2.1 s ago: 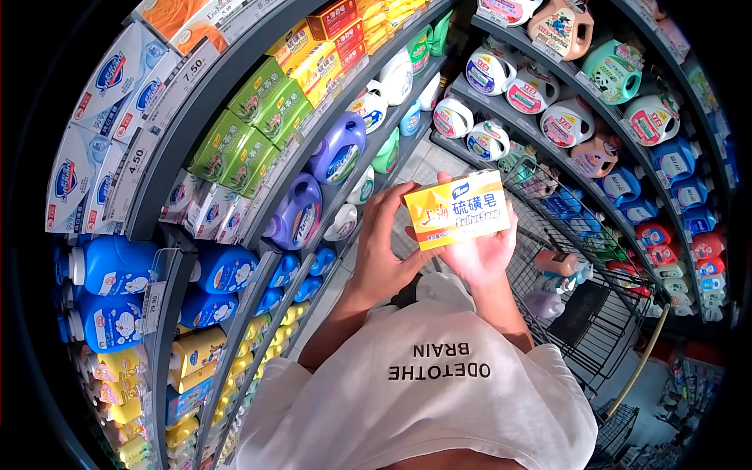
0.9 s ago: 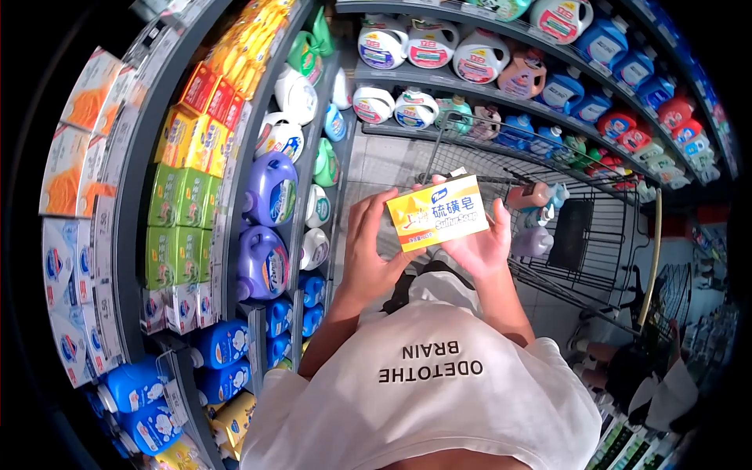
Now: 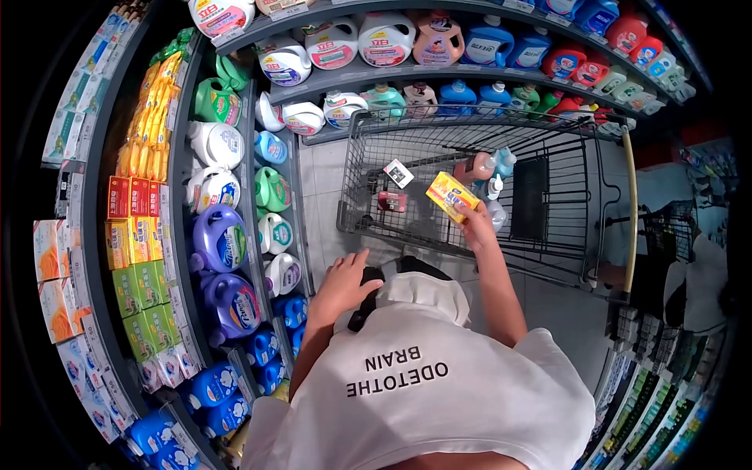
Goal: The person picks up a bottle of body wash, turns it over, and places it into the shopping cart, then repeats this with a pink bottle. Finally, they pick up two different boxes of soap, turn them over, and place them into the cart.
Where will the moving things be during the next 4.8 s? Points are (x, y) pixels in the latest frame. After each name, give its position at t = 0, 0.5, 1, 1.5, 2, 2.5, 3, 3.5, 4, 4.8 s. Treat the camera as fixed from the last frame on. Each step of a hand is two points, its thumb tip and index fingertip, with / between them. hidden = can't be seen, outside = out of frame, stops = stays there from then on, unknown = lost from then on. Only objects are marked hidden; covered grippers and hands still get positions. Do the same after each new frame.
yellow sulfur soap box: (452, 196) (425, 220) (372, 219) (382, 220) stops
left hand: (378, 284)/(364, 250) (374, 294)/(351, 270) (371, 299)/(345, 281) (379, 284)/(356, 262) (380, 280)/(356, 259) (385, 283)/(360, 263) (393, 273)/(369, 251) (377, 263)/(354, 242) (199, 178)/(171, 166) (57, 150)/(42, 159)
right hand: (457, 205)/(463, 199) (424, 216)/(429, 216) (388, 224)/(393, 220) (380, 236)/(390, 238) (381, 247)/(383, 238) (390, 249)/(398, 240) (401, 246)/(404, 237) (398, 246)/(398, 233) (400, 245)/(405, 231) (400, 244)/(405, 230)

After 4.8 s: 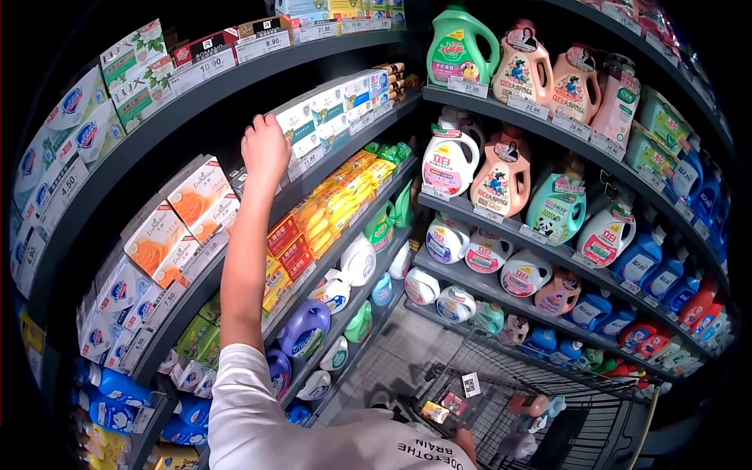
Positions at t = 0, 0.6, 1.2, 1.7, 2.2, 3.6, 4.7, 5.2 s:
white and teal soap box: (291, 122) (332, 135) (477, 333) (487, 352) (486, 356) (488, 359) (502, 366) (490, 365)
left hand: (287, 141)/(269, 125) (326, 155)/(305, 137) (464, 313)/(468, 305) (477, 333)/(480, 326) (476, 336)/(479, 329) (470, 333)/(479, 333) (488, 361)/(494, 345) (481, 352)/(483, 340)
right hand: (443, 439)/(452, 431) (441, 437)/(449, 429) (497, 375)/(510, 347) (492, 384)/(529, 344) (487, 384)/(525, 350) (495, 381)/(526, 353) (500, 378)/(480, 375) (538, 381)/(504, 370)

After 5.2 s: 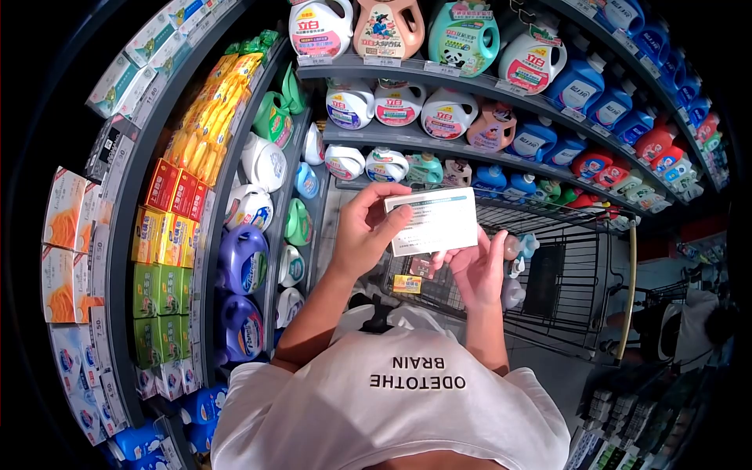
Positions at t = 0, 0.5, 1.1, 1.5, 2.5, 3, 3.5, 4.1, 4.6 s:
left hand: (409, 211)/(407, 193) (401, 202)/(413, 193) (393, 199)/(413, 192) (392, 204)/(412, 193) (398, 211)/(412, 191) stops
right hand: (500, 228)/(451, 225) (480, 235)/(453, 230) (483, 237)/(454, 230) (487, 236)/(458, 228) (485, 236)/(461, 229) stops

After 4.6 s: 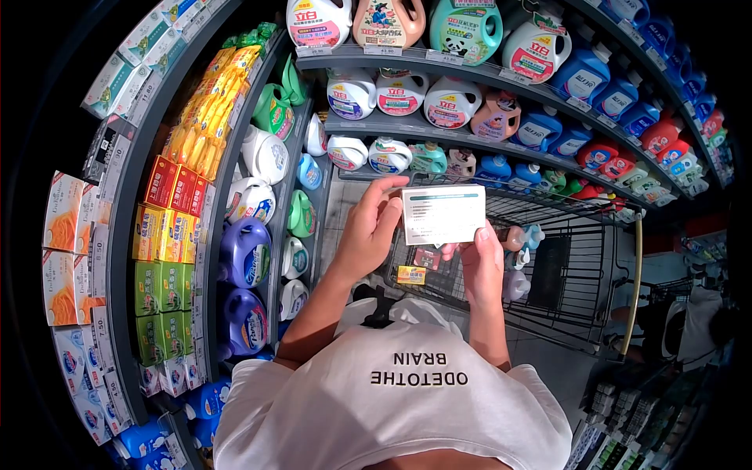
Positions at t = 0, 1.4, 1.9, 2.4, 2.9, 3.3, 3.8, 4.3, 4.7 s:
white and teal soap box: (444, 215) (448, 220) (446, 219) (449, 219) (449, 220) (448, 220) (443, 248) (470, 262) (483, 267)
left hand: (398, 202)/(405, 181) (411, 230)/(410, 184) (410, 227)/(408, 184) (408, 227)/(415, 189) (409, 222)/(418, 193) (408, 219)/(418, 191) (411, 253)/(412, 219) (404, 286)/(410, 261) (391, 298)/(388, 277)
right hand: (483, 228)/(459, 220) (489, 226)/(462, 226) (486, 227)/(461, 224) (488, 228)/(462, 225) (489, 229)/(463, 225) (487, 230)/(463, 226) (473, 247)/(442, 245) (463, 272)/(462, 268) (480, 265)/(477, 269)

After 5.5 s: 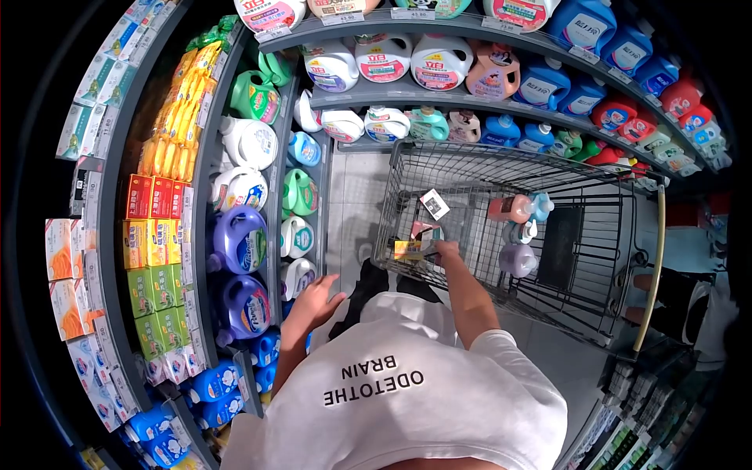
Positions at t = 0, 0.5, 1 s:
white and teal soap box: (431, 241) (412, 187) (415, 186)
left hand: (344, 295)/(335, 275) (337, 296)/(329, 277) (348, 275)/(341, 274)
right hand: (436, 242)/(438, 246) (421, 204)/(424, 206) (448, 273)/(465, 278)

